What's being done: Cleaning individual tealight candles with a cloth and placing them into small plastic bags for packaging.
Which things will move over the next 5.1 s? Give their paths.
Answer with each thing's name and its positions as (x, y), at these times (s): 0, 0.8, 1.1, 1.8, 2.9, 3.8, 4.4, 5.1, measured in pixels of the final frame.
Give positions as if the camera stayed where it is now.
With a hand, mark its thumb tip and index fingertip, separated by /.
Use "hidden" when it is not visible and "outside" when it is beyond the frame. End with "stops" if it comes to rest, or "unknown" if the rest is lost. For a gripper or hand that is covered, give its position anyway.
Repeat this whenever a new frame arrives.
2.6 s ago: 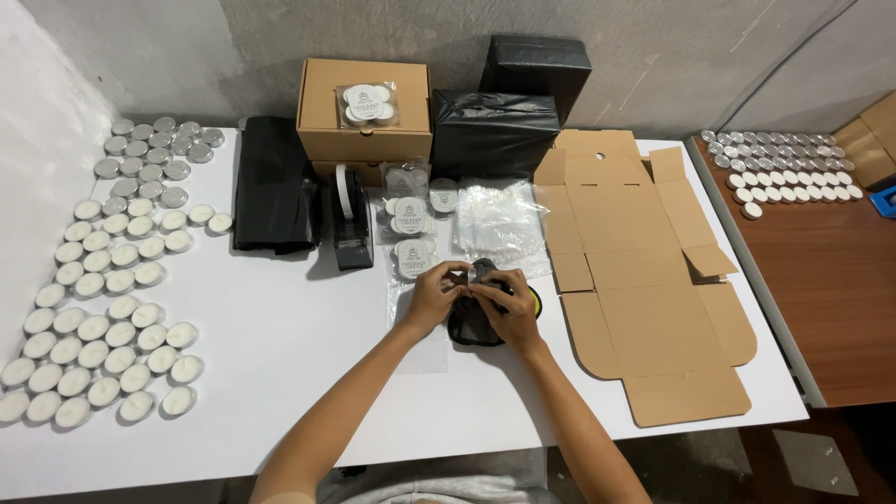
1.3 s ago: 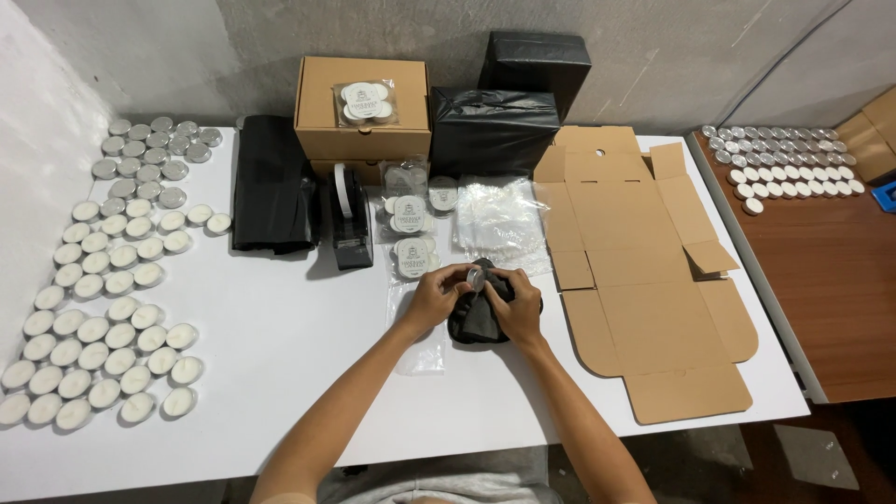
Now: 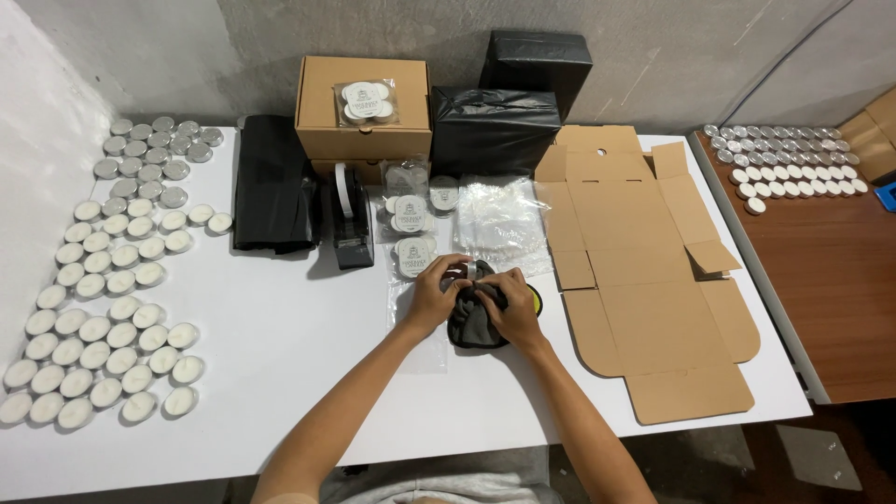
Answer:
right hand: (479, 289)/(478, 282) (486, 279)/(484, 264) (497, 274)/(485, 268) (489, 277)/(483, 275) (498, 273)/(498, 272) (495, 277)/(483, 275) (497, 277)/(497, 260) (488, 276)/(486, 269)

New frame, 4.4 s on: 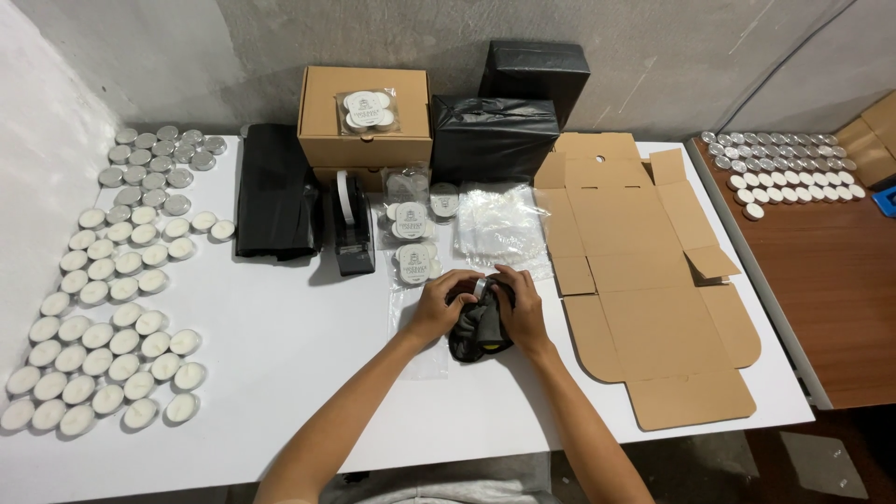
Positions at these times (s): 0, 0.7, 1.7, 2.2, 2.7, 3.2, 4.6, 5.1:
right hand: (498, 283)/(497, 266) (489, 281)/(486, 275) (489, 278)/(483, 275) (482, 285)/(478, 282) (481, 286)/(478, 281) (482, 282)/(479, 279) (480, 285)/(476, 286) (488, 275)/(485, 274)

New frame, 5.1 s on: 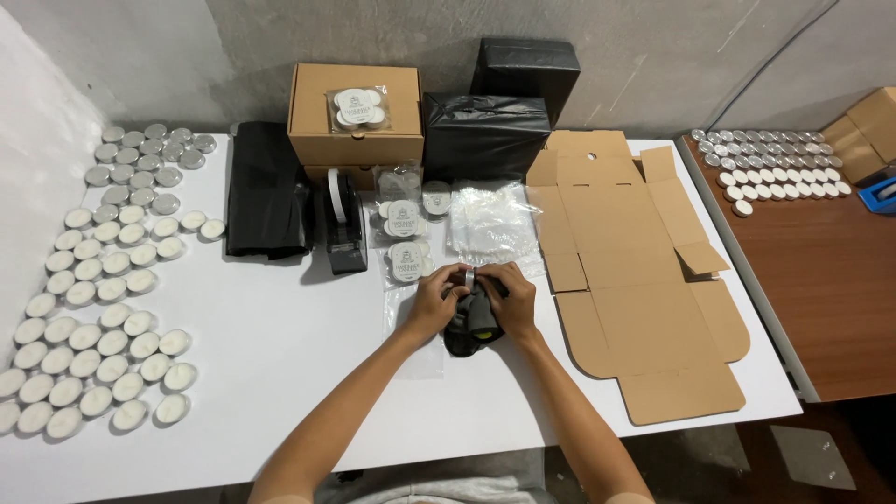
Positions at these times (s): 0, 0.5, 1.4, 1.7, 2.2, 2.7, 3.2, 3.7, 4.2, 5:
right hand: (480, 272)/(477, 271) (477, 278)/(472, 278) (471, 290)/(476, 285) (482, 281)/(480, 274) (485, 283)/(478, 274) (488, 279)/(487, 268) (474, 288)/(486, 284) (483, 272)/(480, 269) (486, 276)/(474, 270) (469, 294)/(469, 293)

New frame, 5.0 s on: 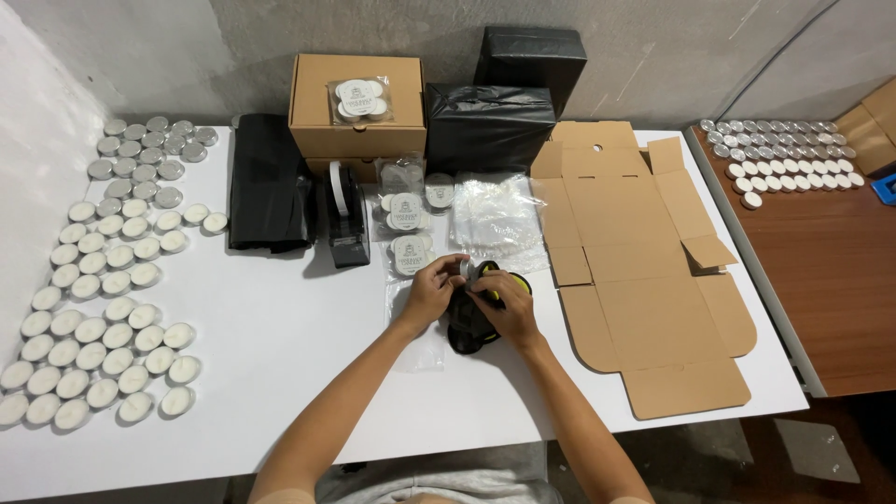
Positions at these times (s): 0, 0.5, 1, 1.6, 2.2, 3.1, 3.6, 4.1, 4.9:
white tealight candle in metal cup: (468, 272) (471, 278) (471, 273) (470, 305) (435, 318) (439, 355) (434, 355) (435, 352) (433, 365)
left hand: (465, 275)/(468, 257) (472, 282)/(476, 264) (472, 278)/(472, 261) (429, 255)/(433, 253) (428, 296)/(413, 294) (413, 367)/(409, 362) (409, 368)/(401, 364) (399, 363)/(401, 359) (394, 363)/(396, 354)
right hand: (472, 289)/(472, 287) (485, 276)/(483, 278) (485, 277)/(483, 268) (459, 315)/(472, 294) (439, 331)/(434, 304) (447, 373)/(436, 341) (432, 373)/(430, 343) (429, 368)/(434, 340) (427, 382)/(429, 356)

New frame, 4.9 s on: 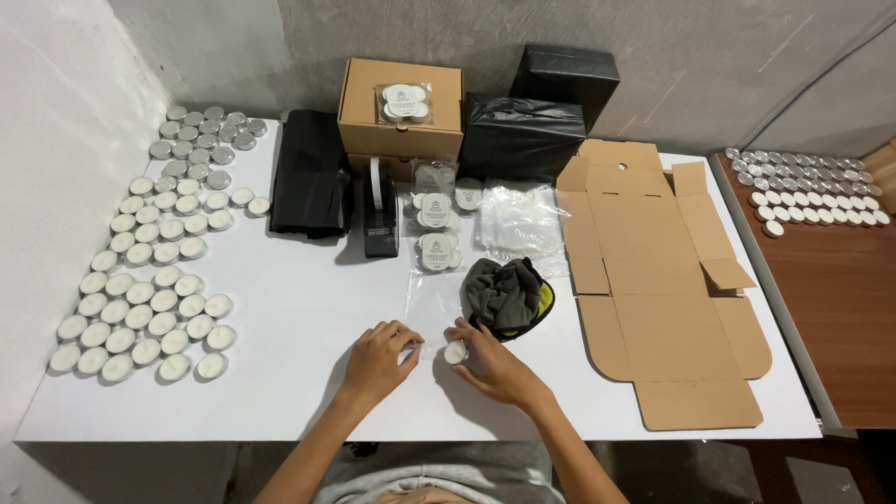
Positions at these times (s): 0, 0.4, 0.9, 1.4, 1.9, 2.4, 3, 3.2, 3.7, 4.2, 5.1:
white tealight candle in metal cup: (455, 353) (440, 365) (441, 347) (441, 334) (438, 328) (434, 315) (432, 321) (432, 320) (433, 313) (439, 301) (435, 302)
left hand: (416, 350)/(418, 342) (424, 339)/(421, 339) (427, 343)/(427, 338) (431, 346)/(431, 338) (423, 344)/(421, 327) (426, 356)/(420, 345) (416, 345)/(407, 309) (417, 348)/(408, 303) (427, 359)/(406, 298) stops
right hand: (449, 368)/(452, 345) (435, 379)/(438, 347) (441, 359)/(450, 333) (446, 351)/(447, 330) (423, 367)/(435, 330) (422, 372)/(441, 326) (431, 334)/(441, 314) (436, 337)/(441, 313) (432, 325)/(442, 305) (433, 316)/(450, 301) (442, 316)/(445, 301)

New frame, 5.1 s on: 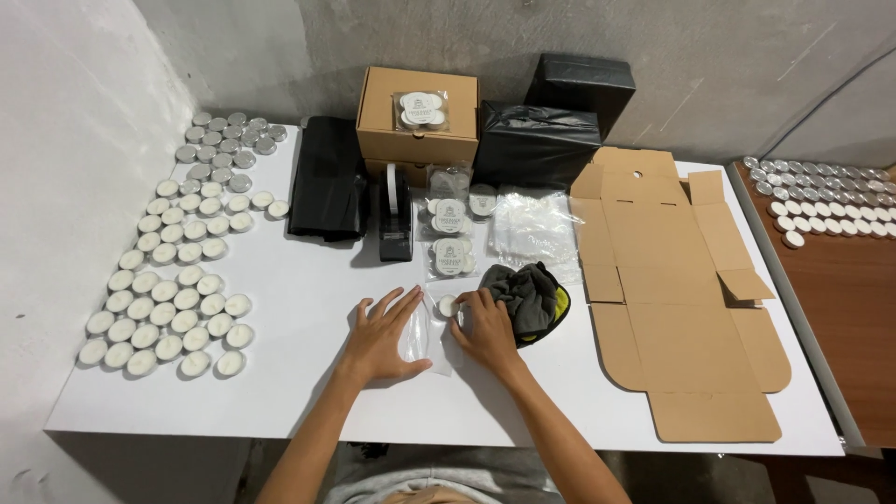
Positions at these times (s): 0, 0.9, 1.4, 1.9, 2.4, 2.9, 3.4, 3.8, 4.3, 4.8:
white tealight candle in metal cup: (237, 305) (255, 292) (332, 282) (437, 278) (524, 275) (520, 278) (516, 281) (513, 283) (511, 271) (514, 275)
left hand: (432, 364)/(421, 296) (302, 303)/(273, 290) (337, 291)/(323, 264) (448, 296)/(442, 271) (526, 287)/(523, 264) (516, 287)/(517, 267) (515, 292)/(517, 272) (512, 290)/(514, 271) stops
right hand: (455, 320)/(458, 305) (449, 316)/(449, 296) (498, 297)/(502, 275) (536, 285)/(539, 269) (540, 271)/(549, 258) (530, 281)/(523, 264) (534, 283)/(523, 274) (529, 283)/(518, 274) (513, 293)/(510, 286) (516, 288)/(514, 290)

